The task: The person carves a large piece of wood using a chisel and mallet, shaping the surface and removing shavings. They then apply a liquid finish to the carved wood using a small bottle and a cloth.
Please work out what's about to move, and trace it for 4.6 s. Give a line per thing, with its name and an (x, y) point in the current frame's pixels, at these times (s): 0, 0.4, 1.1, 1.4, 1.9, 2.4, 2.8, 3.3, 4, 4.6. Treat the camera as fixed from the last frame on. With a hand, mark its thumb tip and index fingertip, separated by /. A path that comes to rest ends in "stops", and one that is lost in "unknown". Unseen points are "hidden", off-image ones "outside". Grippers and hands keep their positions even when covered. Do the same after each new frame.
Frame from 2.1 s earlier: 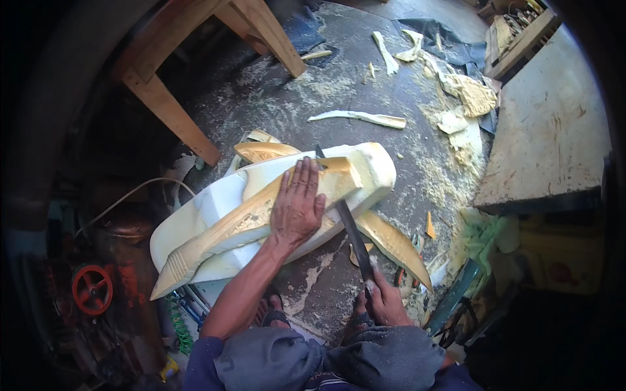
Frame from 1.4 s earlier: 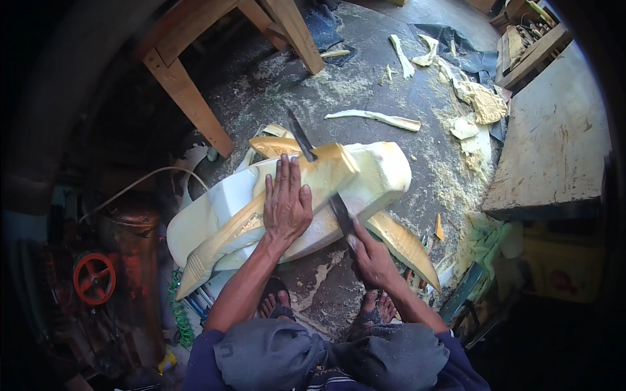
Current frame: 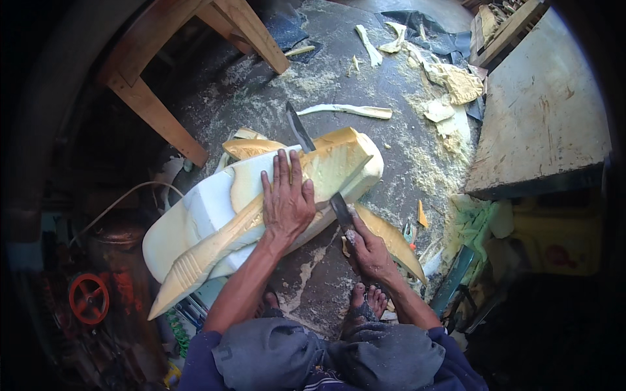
long knife with wooden handle: (336, 201) (328, 205) (308, 212) (319, 224) (318, 224) (332, 207) (332, 215) (320, 209) (323, 201) (308, 207)
long tapered yellow foam strip: (262, 210) (263, 211) (249, 225) (251, 225) (254, 224) (271, 211) (271, 210) (269, 212) (271, 213) (266, 209)
left hand: (308, 185)/(294, 154) (302, 186)/(285, 156) (275, 198)/(259, 171) unknown
right hand: (360, 251)/(359, 226) (354, 254)/(355, 224) (329, 243)/(327, 217) (345, 268)/(343, 240) (341, 261)/(339, 234) (348, 254)/(352, 224) (349, 252)/(348, 223) (342, 255)/(342, 227) (349, 251)/(349, 224) (338, 255)/(334, 225)

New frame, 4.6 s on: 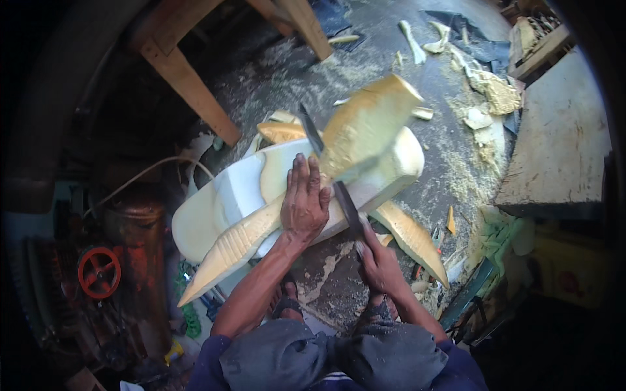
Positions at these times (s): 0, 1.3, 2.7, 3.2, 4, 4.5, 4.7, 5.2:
long knife with wooden handle: (343, 198) (360, 193) (330, 203) (322, 215) (328, 215) (347, 204) (348, 205) (338, 207)
long tapered yellow foam strip: (301, 195) (316, 191) (306, 186) (297, 194) (296, 187) (313, 185) (308, 190) (303, 195)
left hand: (330, 186)/(315, 154) (341, 187)/(323, 156) (311, 202)/(308, 197) (305, 204)/(300, 204) (293, 200)/(277, 180) (311, 170)/(300, 137) (342, 122)/(322, 83) (348, 121)/(343, 96)
right hand: (367, 251)/(367, 220) (374, 247)/(375, 219) (348, 246)/(347, 222) (350, 264)/(348, 239) (356, 258)/(354, 231) (369, 251)/(369, 222) (372, 250)/(370, 222) (348, 237)/(346, 210)

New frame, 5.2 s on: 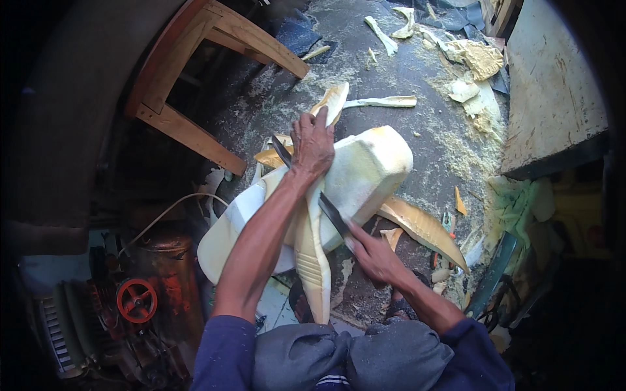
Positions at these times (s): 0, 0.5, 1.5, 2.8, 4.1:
long knife with wooden handle: (331, 211) (328, 230) (468, 274) stops
large white foam seat block: (305, 201) (305, 201) (305, 201) (337, 242) (306, 239)
long tapered yellow foam strip: (309, 207) (308, 211) (301, 207) (469, 171) (469, 171)
short pointed foam slice: hidden hidden (247, 176) (186, 232) (354, 205)
left hand: (332, 129)/(322, 108) (333, 130)/(326, 110) (239, 181)/(229, 159) (214, 268)/(196, 249) (356, 242)/(356, 196)
right hand: (350, 237)/(346, 213) (356, 259)/(352, 236) (317, 249)/(333, 239) (459, 204)/(442, 211) (444, 198)/(439, 189)

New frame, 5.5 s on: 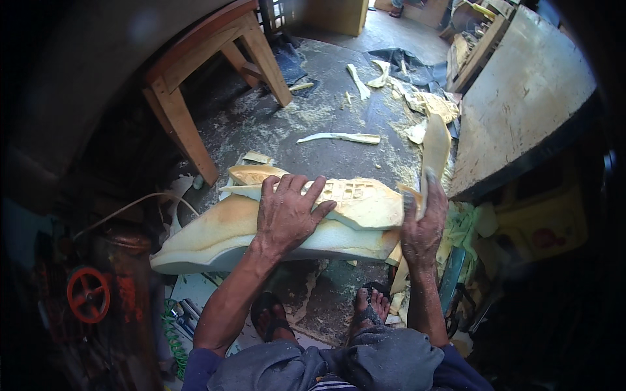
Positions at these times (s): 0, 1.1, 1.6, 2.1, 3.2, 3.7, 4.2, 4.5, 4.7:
large white foam seat block: (274, 237) (277, 211) (271, 213) (274, 215) (267, 233) (263, 233) (267, 231) (270, 235) (271, 237)
short pointed foam slice: (333, 200) (342, 188) (336, 187) (349, 183) (318, 221) (316, 221) (324, 221) (326, 223) (328, 229)
left hand: (332, 205)/(320, 180) (351, 181)/(345, 177) (333, 175)/(328, 165) (297, 138)/(295, 119) (306, 222)/(290, 199) (312, 228)/(300, 202) (320, 229)/(307, 200) (327, 241)/(322, 212) (326, 246)/(321, 216)
right hand: (402, 199)/(422, 176) (366, 200)/(372, 188) (360, 197)/(369, 187) (376, 199)/(381, 186) (346, 242)/(361, 224) (348, 241)/(361, 229) (349, 237)/(358, 227) (349, 239)/(358, 225) (354, 249)/(361, 229)

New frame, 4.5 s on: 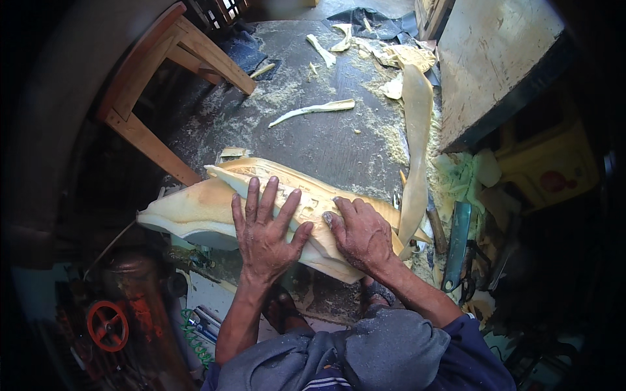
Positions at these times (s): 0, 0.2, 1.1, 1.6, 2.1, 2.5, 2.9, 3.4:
large white foam seat block: (249, 230) (250, 232) (242, 243) (245, 245) (247, 242) (250, 210) (257, 187) (270, 229)
short pointed foam slice: (303, 205) (307, 211) (282, 226) (286, 225) (289, 223) (305, 179) (317, 138) (305, 175)
left hand: (308, 224)/(296, 195) (309, 230)/(296, 199) (263, 243)/(222, 212) (289, 243)/(260, 209) (290, 241)/(264, 206) (262, 172)/(257, 144) (254, 132)/(259, 123) (250, 162)/(251, 170)
right hand: (331, 218)/(339, 200) (339, 227)/(344, 204) (333, 244)/(340, 219) (334, 246)/(342, 221) (334, 245)/(341, 221) (342, 178)/(346, 173) (333, 132)/(336, 139) (325, 167)/(334, 170)

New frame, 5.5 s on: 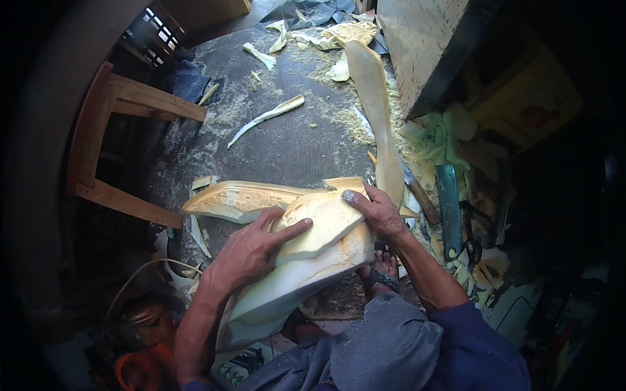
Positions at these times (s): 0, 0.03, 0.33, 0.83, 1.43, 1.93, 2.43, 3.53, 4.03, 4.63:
large white foam seat block: (289, 274) (288, 274) (286, 270) (270, 259) (279, 262) (282, 265) (269, 254) (274, 271) (297, 287) (295, 279)
short pointed foam slice: (318, 220) (317, 220) (313, 209) (289, 193) (300, 200) (307, 201) (280, 186) (282, 211) (314, 227) (314, 212)
left hand: (281, 237)/(299, 212) (282, 239)/(303, 216) (280, 237)/(295, 212) (261, 219)/(272, 196) (283, 230)/(288, 200) (291, 231)/(295, 202) (264, 202)/(269, 186) (263, 233)/(266, 214) (307, 251)/(304, 226) (317, 236)/(315, 207)
right hand: (348, 192)/(341, 188) (348, 193)/(340, 189) (348, 185)/(343, 176) (359, 192)/(359, 181) (322, 189)/(339, 162) (331, 186)/(339, 162) (310, 163)/(306, 161) (304, 188)/(308, 176) (328, 212)/(318, 178) (461, 245)/(471, 234)

